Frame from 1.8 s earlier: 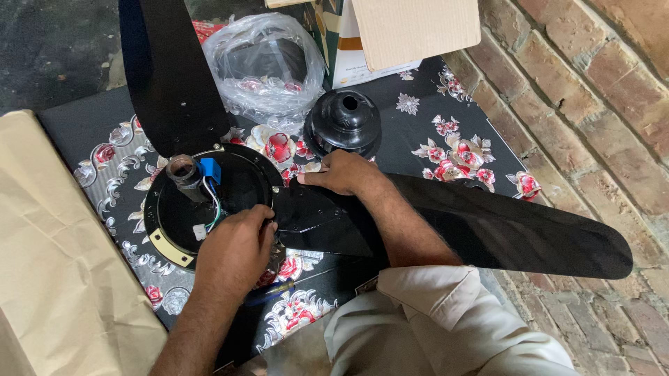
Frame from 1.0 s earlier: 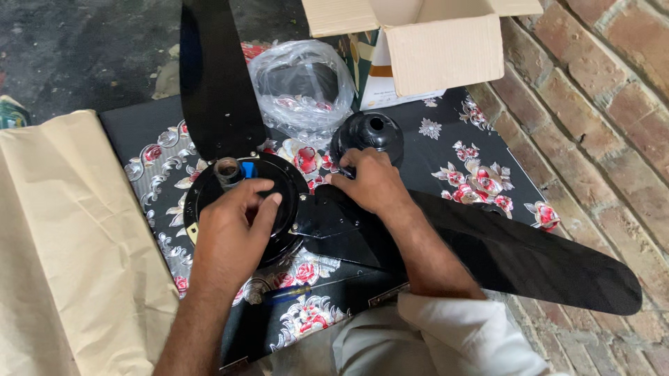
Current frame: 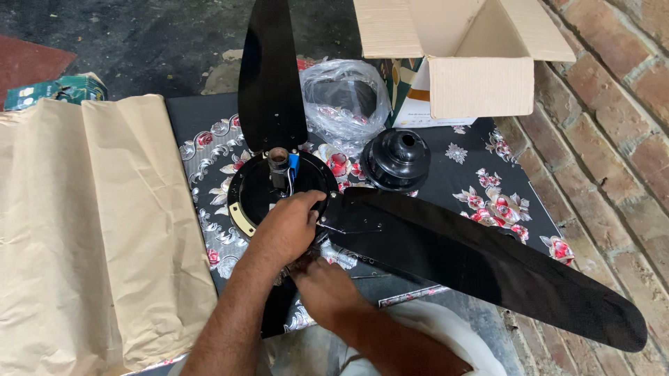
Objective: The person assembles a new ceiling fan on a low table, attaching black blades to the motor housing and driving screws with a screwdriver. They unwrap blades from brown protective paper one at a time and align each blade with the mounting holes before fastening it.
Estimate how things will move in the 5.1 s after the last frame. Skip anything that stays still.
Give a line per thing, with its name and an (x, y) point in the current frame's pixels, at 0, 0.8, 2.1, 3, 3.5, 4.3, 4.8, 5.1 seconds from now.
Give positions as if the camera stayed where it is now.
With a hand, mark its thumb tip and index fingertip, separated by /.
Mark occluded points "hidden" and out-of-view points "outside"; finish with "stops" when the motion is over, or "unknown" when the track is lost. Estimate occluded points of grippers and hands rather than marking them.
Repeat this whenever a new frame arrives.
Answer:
blue and grey screwdriver: hidden hidden (260, 303) (295, 268) (330, 232) (342, 144) (339, 144) (335, 146)
left hand: (316, 215)/(324, 195) (328, 197)/(325, 179) (331, 196)/(327, 178) (331, 196)/(326, 178) (318, 184)/(322, 166) (333, 180)/(333, 169) (334, 183)/(332, 175) (334, 181)/(332, 174)
right hand: (307, 286)/(297, 272) (279, 291)/(283, 287) (279, 311)/(277, 290) (286, 327)/(277, 307) (349, 256)/(326, 233) (349, 152)/(341, 119) (344, 149)/(339, 113) (343, 151)/(335, 116)

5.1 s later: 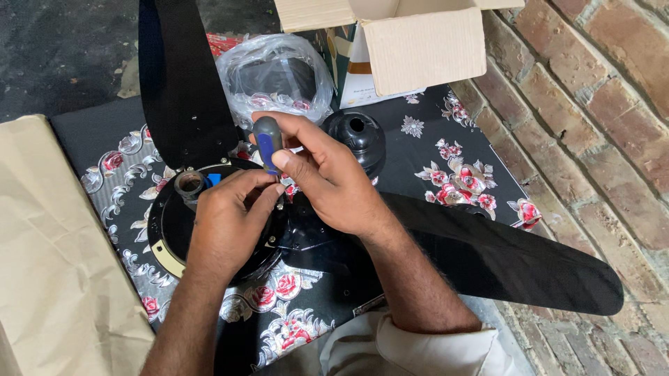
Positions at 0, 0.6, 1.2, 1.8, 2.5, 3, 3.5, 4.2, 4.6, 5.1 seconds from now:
blue and grey screwdriver: (270, 150) (268, 155) (267, 157) (264, 157) (270, 163) stops
right hand: (276, 157)/(261, 117) (274, 159)/(257, 124) (274, 160)/(256, 124) (269, 167)/(258, 131) (276, 168)/(257, 126) (273, 170)/(261, 130) (279, 173)/(266, 132) (274, 178)/(274, 143) (281, 173)/(270, 129) (273, 177)/(267, 145)

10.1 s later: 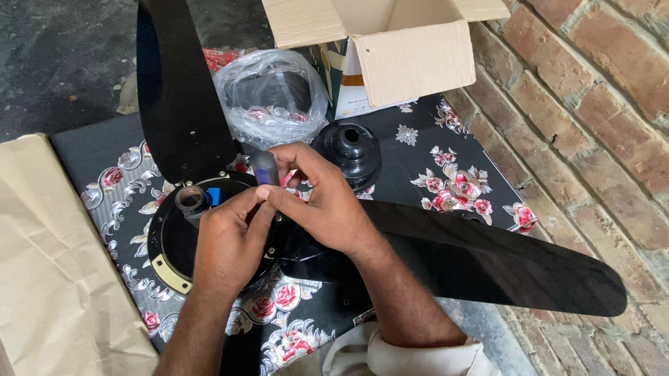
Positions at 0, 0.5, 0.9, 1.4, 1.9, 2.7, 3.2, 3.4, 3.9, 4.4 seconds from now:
blue and grey screwdriver: (267, 176) (266, 178) (269, 175) (268, 191) (263, 194) (261, 198) stops
left hand: (273, 203)/(276, 193) (274, 204)/(276, 195) (277, 206)/(276, 202) (278, 221)/(271, 220) (276, 224)/(270, 221) (278, 226)/(271, 221) (281, 227)/(267, 223) (281, 227)/(265, 224) (277, 227)/(266, 228) (279, 230)/(261, 209)
right hand: (263, 193)/(265, 165) (268, 191)/(258, 160) (277, 180)/(264, 149) (265, 199)/(252, 158) (263, 199)/(247, 156) (264, 203)/(243, 164) (264, 204)/(241, 165) (264, 204)/(241, 165) (272, 206)/(249, 170) (273, 211)/(258, 178)

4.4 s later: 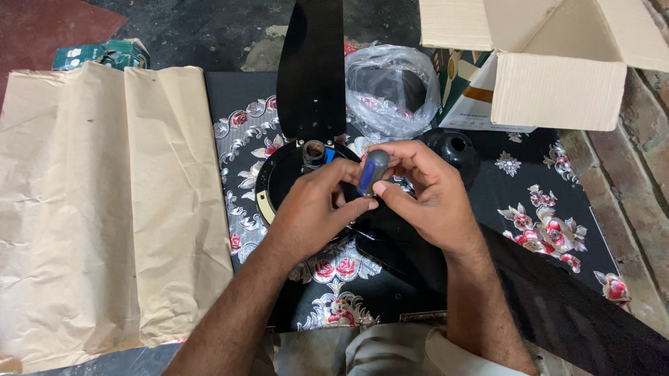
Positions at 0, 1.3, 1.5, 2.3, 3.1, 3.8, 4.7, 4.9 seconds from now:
left hand: (374, 206)/(363, 182) (374, 203)/(365, 182) (374, 203)/(363, 184) (374, 202)/(366, 185) (371, 201)/(360, 166) (372, 200)/(355, 152) (371, 201)/(359, 155) (371, 201)/(359, 156)
right hand: (377, 187)/(375, 152) (373, 192)/(381, 164) (370, 194)/(380, 167) (380, 189)/(374, 146) (368, 191)/(372, 161) (381, 185)/(373, 149) stops

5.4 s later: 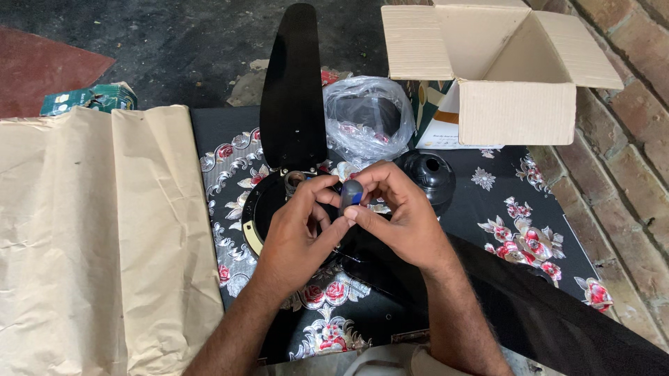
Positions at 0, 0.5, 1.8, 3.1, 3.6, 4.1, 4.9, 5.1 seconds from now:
blue and grey screwdriver: (350, 198) (349, 200) (347, 201) (355, 199) (356, 199) (357, 195) (358, 190) (360, 187)
right hand: (349, 211)/(353, 186) (349, 211)/(348, 175) (355, 209)/(345, 176) (360, 210)/(351, 175) (352, 214)/(350, 181) (355, 212)/(356, 182) (359, 202)/(353, 171) (360, 203)/(358, 171)

